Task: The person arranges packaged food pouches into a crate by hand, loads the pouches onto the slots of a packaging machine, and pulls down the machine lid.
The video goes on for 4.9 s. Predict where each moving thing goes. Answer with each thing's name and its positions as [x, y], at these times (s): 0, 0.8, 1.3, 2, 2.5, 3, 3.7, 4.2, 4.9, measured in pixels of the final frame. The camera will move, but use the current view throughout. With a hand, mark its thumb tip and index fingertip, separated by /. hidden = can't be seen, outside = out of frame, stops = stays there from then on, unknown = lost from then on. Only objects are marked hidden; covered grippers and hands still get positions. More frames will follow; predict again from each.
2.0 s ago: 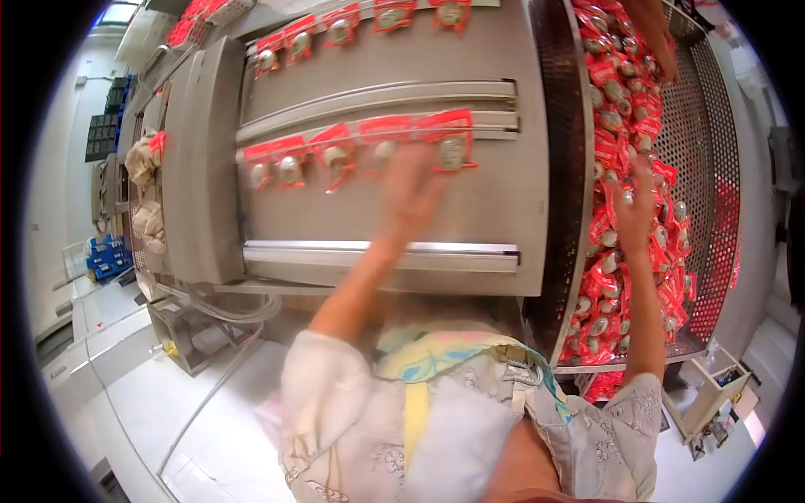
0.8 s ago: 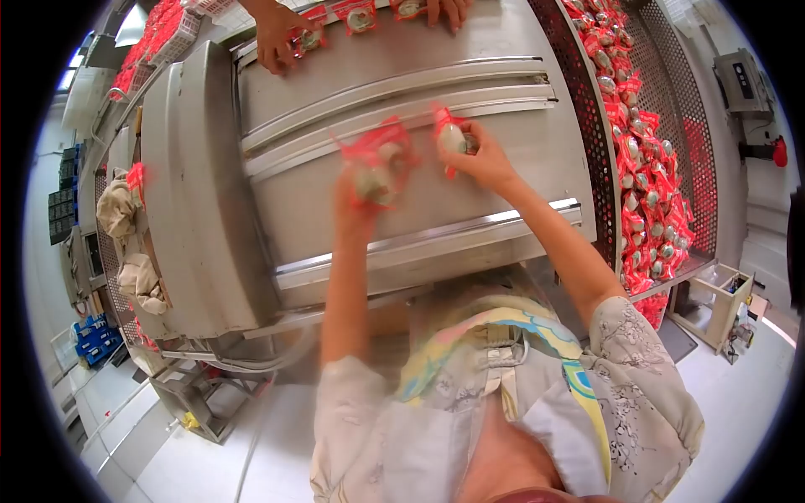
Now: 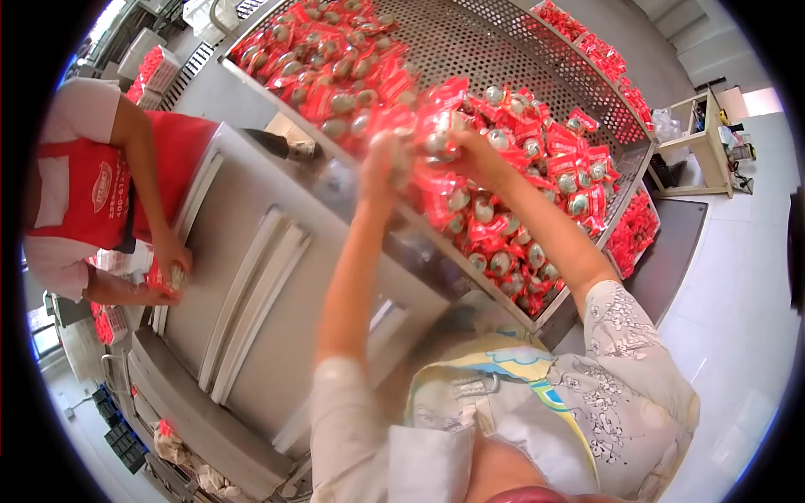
metal scraper with wooden handle: hidden hidden hidden [217, 498] [214, 469] [298, 480] [377, 434] [354, 446] [353, 443]
left hand: [380, 137]/[397, 138] [457, 138]/[417, 106] [446, 326]/[435, 304] [237, 493]/[236, 495] [224, 473]/[228, 473] [342, 475]/[325, 467] [365, 474]/[358, 467] stops
right hand: [450, 132]/[435, 128] [451, 114]/[444, 92] [427, 139]/[409, 119] [327, 380]/[320, 368] [313, 452]/[304, 446] [333, 481]/[324, 464] [395, 425]/[399, 405] [381, 437]/[384, 421] [379, 433]/[378, 415]

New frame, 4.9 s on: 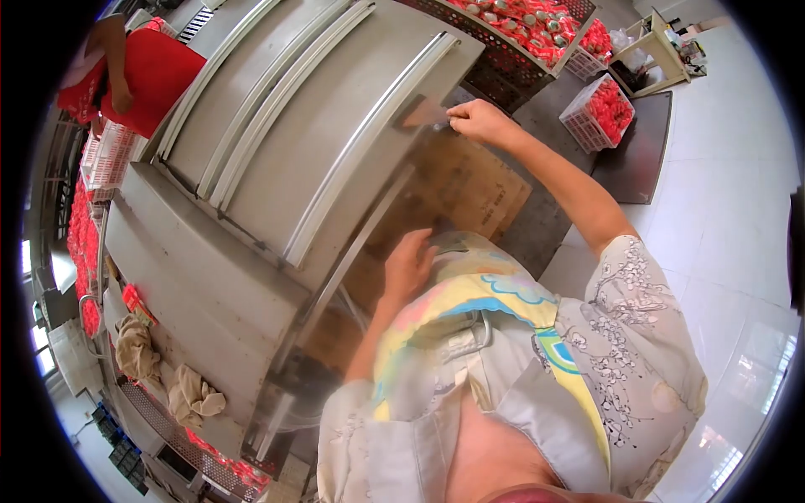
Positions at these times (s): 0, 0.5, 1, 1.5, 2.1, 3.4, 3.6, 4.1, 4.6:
metal scraper with wooden handle: [430, 116] [450, 86] [459, 123] [473, 96] [441, 129] [396, 162] [243, 300] [173, 371] hidden
left hand: [432, 249]/[428, 231] [439, 252]/[437, 234] [448, 250]/[448, 233] [448, 249]/[447, 232] [453, 245]/[451, 227] [430, 257]/[422, 238] [415, 274]/[405, 257] [379, 311]/[367, 299] [451, 273]/[452, 265]
right hand: [454, 122]/[448, 113] [469, 99]/[463, 100] [474, 137]/[467, 131] [487, 107]/[482, 102] [460, 145]/[452, 142] [447, 168]/[439, 153] [314, 272]/[293, 256] [200, 389]/[191, 364] [477, 197]/[473, 192]

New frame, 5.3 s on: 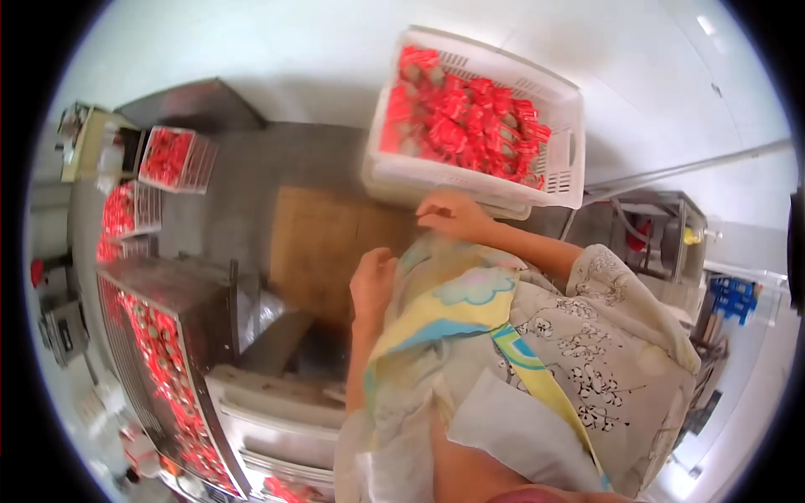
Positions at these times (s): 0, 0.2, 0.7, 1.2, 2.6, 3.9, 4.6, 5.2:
bunch of red egg pouches: hidden hidden hidden hidden hidden [445, 108] [443, 113] [455, 90]
bunch of red egg pouches: hidden hidden hidden hidden hidden [526, 122] [513, 119] [501, 83]
left hand: [394, 260]/[386, 251] [408, 195]/[398, 177] [407, 147]/[400, 135] [413, 140]/[409, 130] [423, 95]/[421, 79] [433, 92]/[438, 83] [447, 112]/[449, 99] [450, 102]/[443, 90]
right hand: [423, 223]/[424, 215] [464, 142]/[464, 133] [405, 116]/[402, 81] [441, 88]/[443, 77] [435, 92]/[429, 76] [530, 144]/[539, 122] [523, 123]/[525, 117] [513, 79]/[505, 69]

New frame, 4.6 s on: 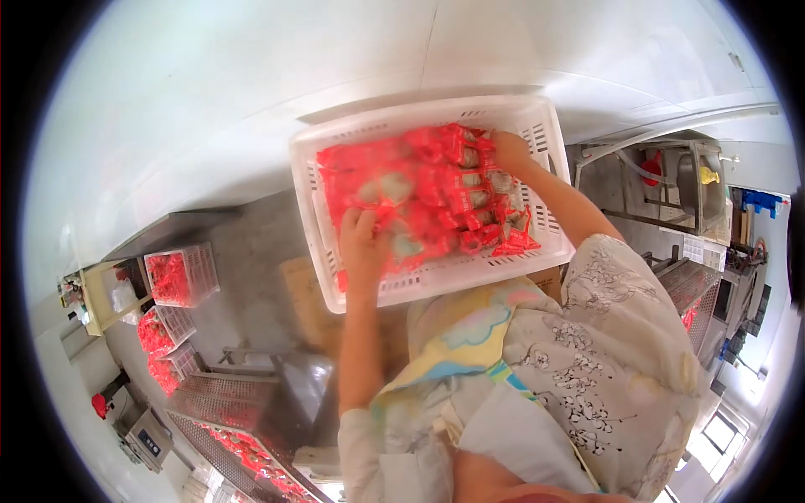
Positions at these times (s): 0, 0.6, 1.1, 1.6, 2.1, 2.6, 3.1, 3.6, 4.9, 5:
bunch of red egg pouches: [384, 220] [375, 227] [316, 460] outside [385, 501] [394, 501] stops
bunch of red egg pouches: [475, 148] [432, 177] [284, 427] outside [362, 500] stops
red and clear egg pouch: hidden hidden hidden hidden hidden hidden [439, 500] [448, 491] [463, 484] [465, 490]
left hand: [385, 230]/[380, 215] [374, 258]/[358, 256] [324, 470]/[319, 478] outside outside outside outside [456, 494]/[450, 489] [475, 479]/[483, 476] [474, 487]/[484, 485]
right hand: [489, 152]/[490, 140] [444, 174]/[427, 165] [285, 430]/[278, 438] outside outside outside [434, 501]/[435, 500] [444, 498]/[445, 492] [459, 499]/[456, 499] [459, 502]/[457, 502]

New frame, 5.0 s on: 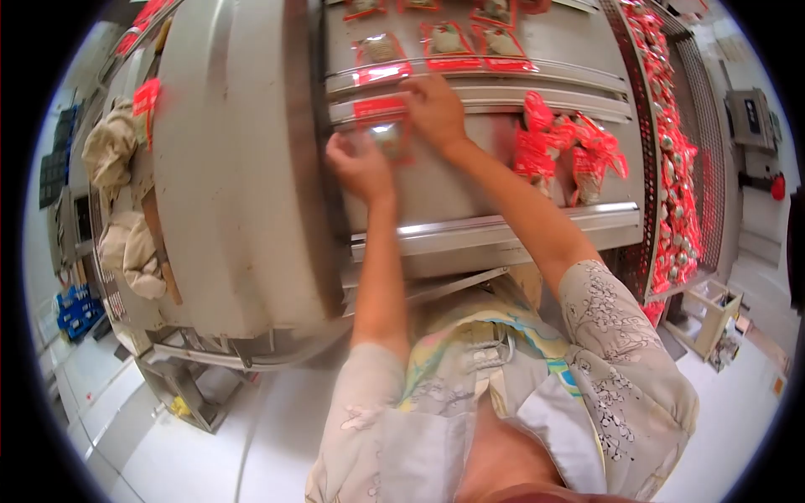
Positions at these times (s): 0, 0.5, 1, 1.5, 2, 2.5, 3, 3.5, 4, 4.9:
red and clear egg pouch: hidden [531, 192] [494, 179] [446, 146] [455, 147] [453, 125] [446, 119] stops
red and clear egg pouch: hidden hidden hidden hidden hidden hidden hidden hidden [556, 193] [494, 213]
left hand: [361, 134]/[339, 135] [524, 172]/[509, 160] [502, 183]/[499, 175] [434, 150]/[436, 158] [440, 149]/[445, 152] [449, 132]/[432, 123] [465, 138]/[454, 108] [492, 134]/[480, 120] [521, 150]/[516, 150] [485, 226]/[480, 225]
right hand: [399, 98]/[404, 91] [556, 197]/[568, 182] [515, 196]/[524, 188] [468, 132]/[466, 142] [472, 123]/[473, 131] [476, 111]/[473, 121] [462, 99]/[465, 87] [540, 139]/[554, 118] [559, 185]/[546, 191] [499, 215]/[515, 223]

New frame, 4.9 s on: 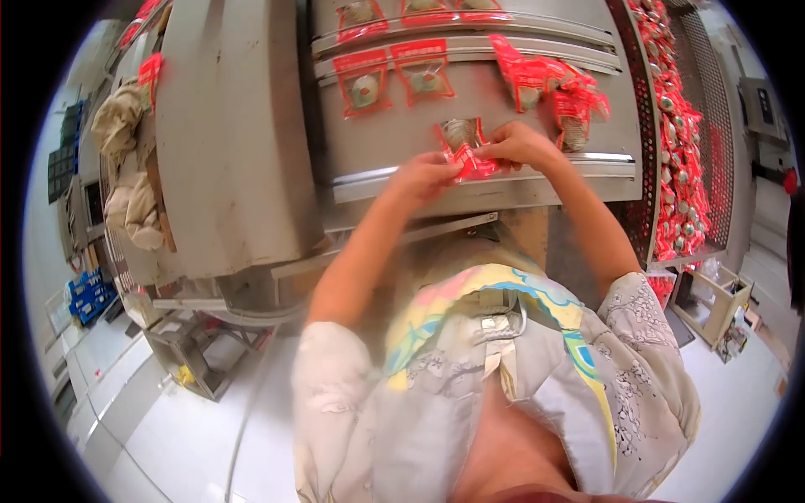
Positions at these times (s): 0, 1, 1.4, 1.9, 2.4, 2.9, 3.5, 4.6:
red and clear egg pouch: [467, 148] [380, 156] stops
red and clear egg pouch: hidden hidden hidden [512, 106] [480, 147] [448, 148] [434, 143] [422, 152]
left hand: [460, 163]/[456, 163] [357, 169]/[351, 162] [380, 188]/[379, 178] [438, 149]/[432, 147] [470, 144]/[466, 148] [435, 166]/[426, 148] [417, 163]/[407, 120] [472, 112]/[464, 109]
right hand: [473, 152]/[492, 162] [396, 163]/[408, 163] [491, 89]/[506, 63] [508, 129]/[504, 123] [503, 158]/[500, 176] [470, 152]/[479, 165] [458, 158]/[472, 151] [523, 141]/[523, 135]

